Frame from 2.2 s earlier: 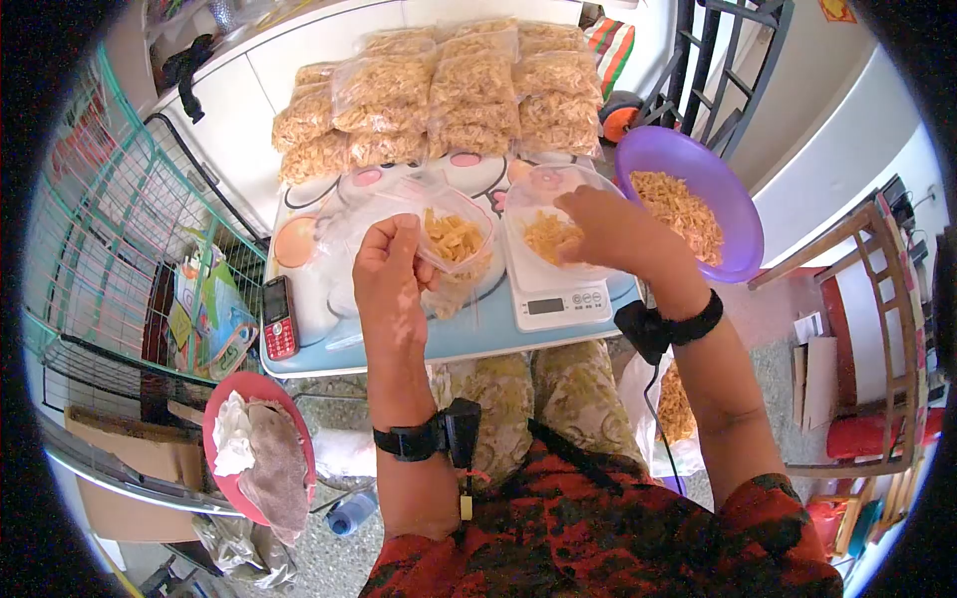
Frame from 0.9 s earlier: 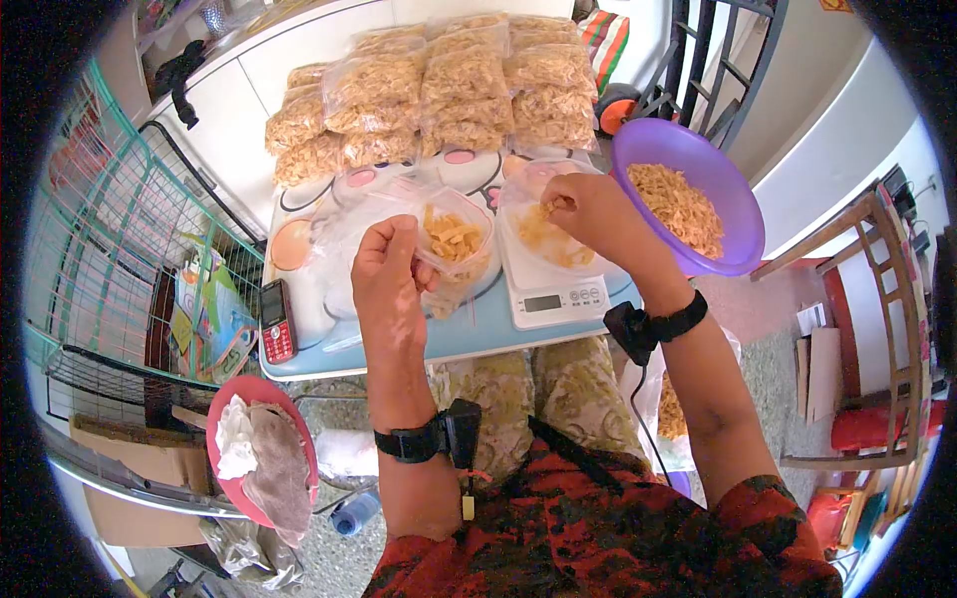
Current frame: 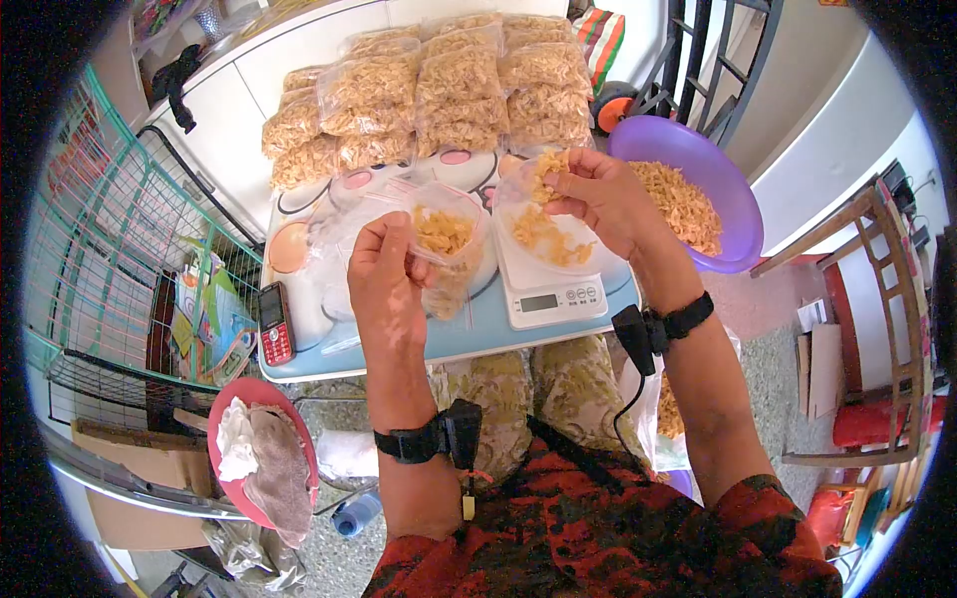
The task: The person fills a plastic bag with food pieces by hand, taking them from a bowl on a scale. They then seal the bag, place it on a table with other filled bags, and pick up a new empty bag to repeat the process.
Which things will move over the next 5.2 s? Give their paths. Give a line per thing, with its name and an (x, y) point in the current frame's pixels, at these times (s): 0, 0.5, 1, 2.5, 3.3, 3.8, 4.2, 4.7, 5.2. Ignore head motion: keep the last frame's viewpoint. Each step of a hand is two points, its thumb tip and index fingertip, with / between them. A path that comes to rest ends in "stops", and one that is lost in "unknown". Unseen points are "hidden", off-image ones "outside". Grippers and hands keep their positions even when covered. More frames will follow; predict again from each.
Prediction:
clear zip bag with yellow food pieces: (446, 251) (446, 253) (447, 253) (439, 278) (437, 281) (437, 283) (434, 285) (434, 287) (433, 258)
handful of yellow food pieces: (547, 175) (552, 175) (551, 177) (430, 237) (417, 236) hidden hidden hidden hidden
right hand: (552, 171)/(546, 168) (556, 171)/(550, 165) (556, 174)/(550, 165) (426, 244)/(428, 226) (431, 232)/(436, 225) (426, 251)/(428, 243) (426, 254)/(430, 248) (430, 257)/(434, 250) (505, 183)/(497, 168)

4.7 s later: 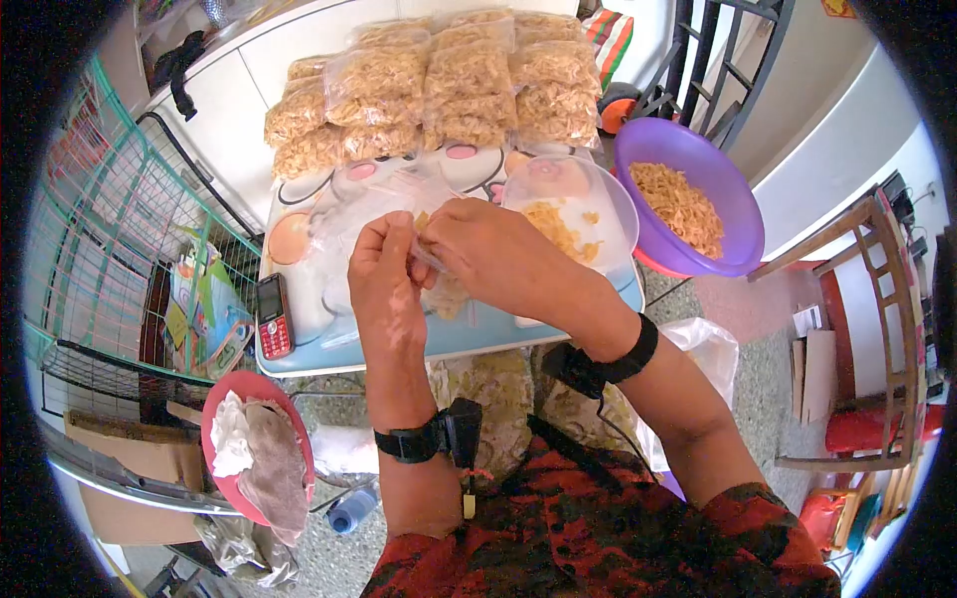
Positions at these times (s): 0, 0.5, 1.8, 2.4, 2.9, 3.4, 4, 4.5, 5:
clear zip bag with yellow food pieces: (444, 281) (444, 252) (449, 251) (451, 250) (451, 250) stops
handful of yellow food pieces: hidden hidden hidden hidden (545, 230) (550, 223) (565, 186) (574, 179) (572, 181)
right hand: (441, 250)/(445, 244) (522, 178)/(513, 162) (559, 238)/(554, 219) (557, 239)/(549, 219) (560, 234)/(557, 227) (562, 226)/(558, 221) (557, 190)/(553, 190) (579, 168)/(570, 167) (578, 172)/(571, 170)

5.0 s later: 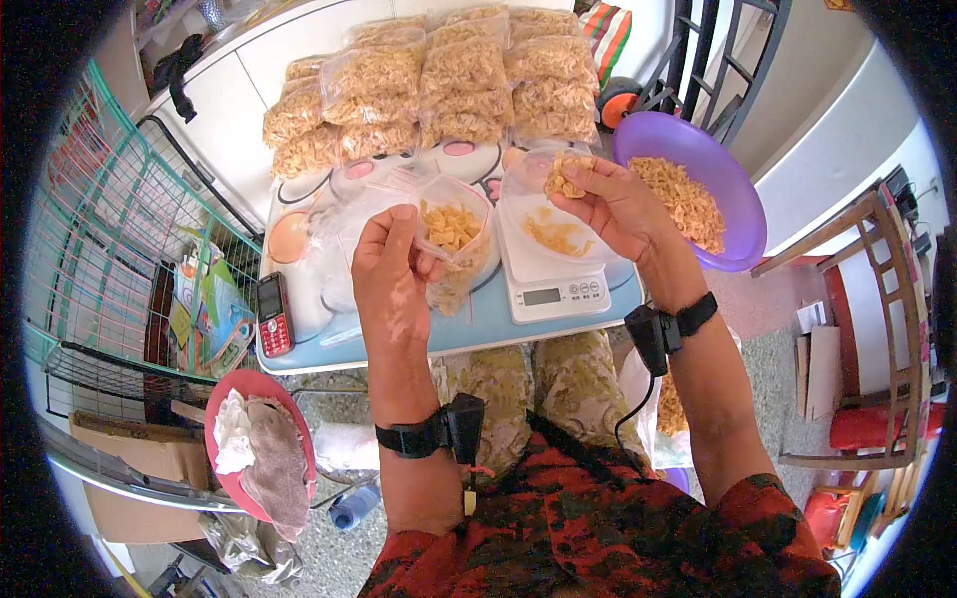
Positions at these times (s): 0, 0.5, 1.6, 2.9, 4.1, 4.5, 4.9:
clear zip bag with yellow food pieces: (452, 245) (451, 246) (441, 275) (435, 274) (445, 248) (455, 233) (458, 203)
handful of yellow food pieces: (567, 176) (561, 174) (432, 216) hidden hidden hidden hidden
left hand: (405, 209)/(413, 216) (404, 210)/(411, 218) (404, 211)/(413, 216) (397, 214)/(403, 223) (395, 216)/(399, 224) (408, 199)/(411, 208) (416, 170)/(418, 179)
right hand: (572, 167)/(565, 165) (573, 159)/(566, 157) (441, 224)/(440, 210) (432, 252)/(435, 242) (628, 207)/(621, 212) (578, 243)/(571, 249) (597, 234)/(592, 244)

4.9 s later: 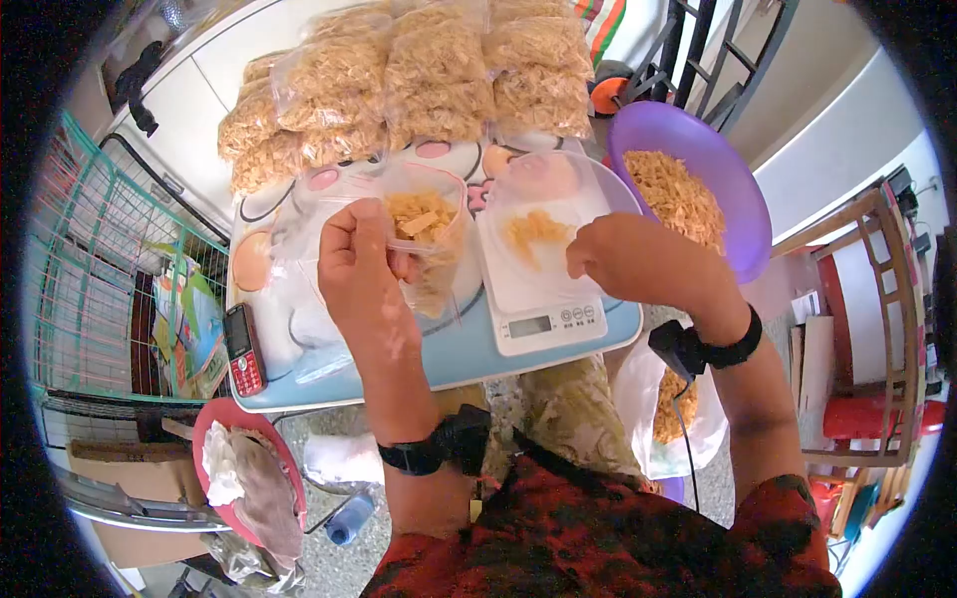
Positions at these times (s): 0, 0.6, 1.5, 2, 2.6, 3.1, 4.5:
clear zip bag with yellow food pieces: (425, 238) (423, 214) (395, 231) (398, 226) (397, 222) (382, 236) (377, 263)
handful of yellow food pieces: (534, 232) (534, 232) (534, 232) (527, 226) (518, 235) (521, 236) (400, 232)
left hand: (369, 201)/(374, 209) (372, 197)/(379, 204) (336, 220)/(342, 221) (338, 214)/(347, 216) (338, 215)/(346, 213) (321, 221)/(327, 225) (333, 220)/(345, 222)
right hand: (595, 262)/(588, 271) (559, 210)/(553, 201) (547, 219)/(549, 207) (512, 233)/(515, 207) (515, 238)/(516, 227) (519, 238)/(520, 230) (380, 237)/(367, 213)

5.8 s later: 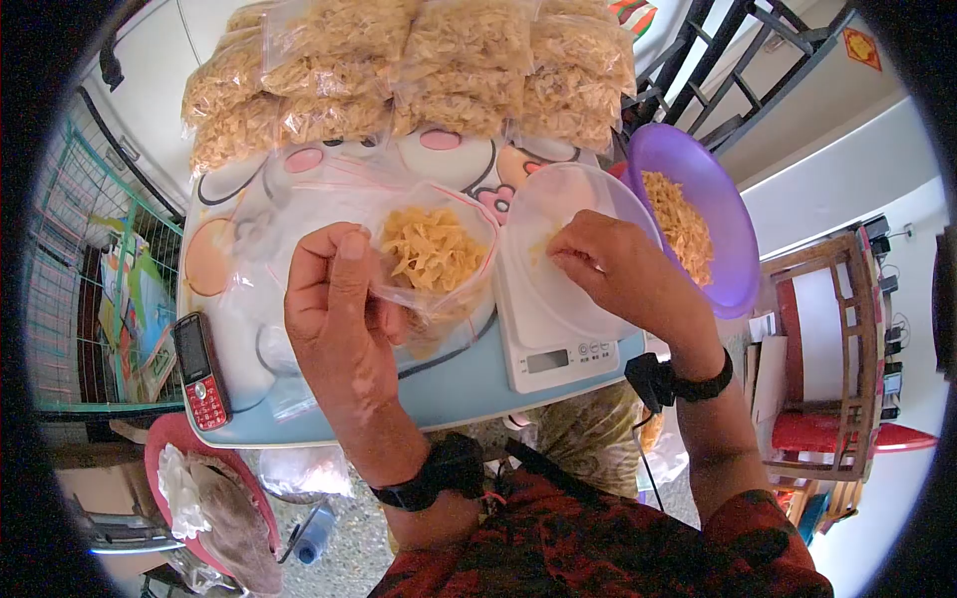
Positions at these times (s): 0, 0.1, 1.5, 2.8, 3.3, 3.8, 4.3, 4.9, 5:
pinch of yellow food crumbs: hidden hidden (535, 262) (535, 262) (535, 262) (527, 261) (525, 265) (541, 236) (515, 236)
right hand: (567, 259)/(567, 250) (571, 247)/(570, 238) (555, 268)/(548, 242) (564, 242)/(551, 228) (557, 277)/(543, 245) (538, 271)/(534, 254) (535, 270)/(541, 265) (552, 234)/(550, 224) (532, 237)/(527, 218)

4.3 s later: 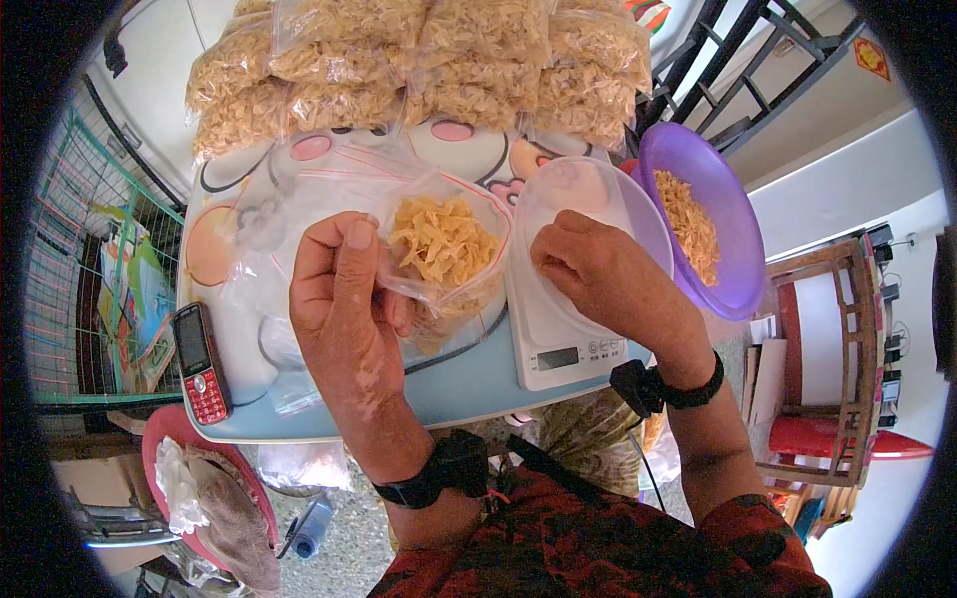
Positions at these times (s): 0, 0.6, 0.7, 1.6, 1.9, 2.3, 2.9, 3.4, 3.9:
pinch of yellow food crumbs: (541, 260) (566, 232) (544, 230) hidden hidden hidden hidden hidden hidden
right hand: (551, 266)/(556, 261) (575, 230)/(573, 220) (558, 232)/(553, 212) (560, 231)/(560, 216) (586, 297)/(587, 291) (564, 291)/(559, 288) (555, 268)/(551, 259) (572, 269)/(567, 262) (570, 278)/(566, 275)

